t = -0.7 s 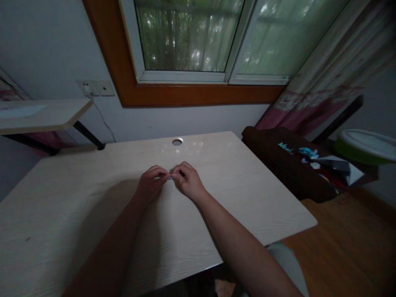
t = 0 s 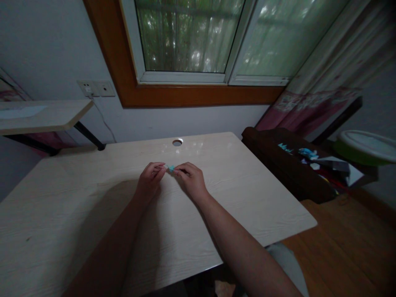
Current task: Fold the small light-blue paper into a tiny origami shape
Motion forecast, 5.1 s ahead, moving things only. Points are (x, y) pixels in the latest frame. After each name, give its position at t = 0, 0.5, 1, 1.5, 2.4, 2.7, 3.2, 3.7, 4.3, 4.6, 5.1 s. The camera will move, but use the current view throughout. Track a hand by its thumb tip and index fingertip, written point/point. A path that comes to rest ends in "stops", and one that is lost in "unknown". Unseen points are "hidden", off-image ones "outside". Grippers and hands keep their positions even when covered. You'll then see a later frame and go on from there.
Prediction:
left hand: (165, 170)/(165, 165) (167, 172)/(163, 165) (166, 171)/(163, 165) (167, 173)/(166, 170) (167, 173)/(165, 171) (168, 175)/(167, 172) (169, 175)/(169, 172) (168, 174)/(169, 172) (170, 175)/(170, 172) (169, 175)/(169, 175) (170, 175)/(170, 177)

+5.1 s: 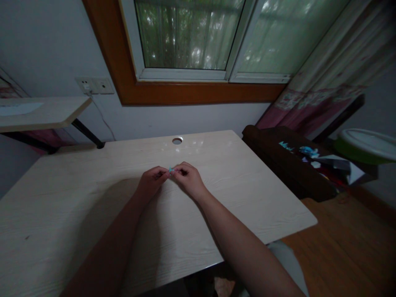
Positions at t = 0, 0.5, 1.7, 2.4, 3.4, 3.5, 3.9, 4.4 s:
left hand: (169, 173)/(170, 175) (169, 173)/(168, 176) (165, 170)/(163, 171) (168, 175)/(167, 171) stops

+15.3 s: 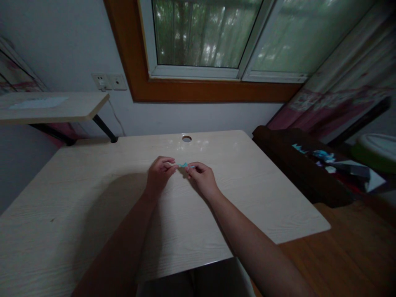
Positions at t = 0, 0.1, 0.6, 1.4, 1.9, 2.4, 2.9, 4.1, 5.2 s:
left hand: (177, 166)/(173, 161) (175, 165)/(174, 161) (178, 166)/(178, 163) (177, 166)/(177, 167) (177, 166)/(177, 167) (177, 166)/(178, 168) (176, 166)/(178, 167) (175, 165)/(176, 165) (181, 169)/(181, 167)

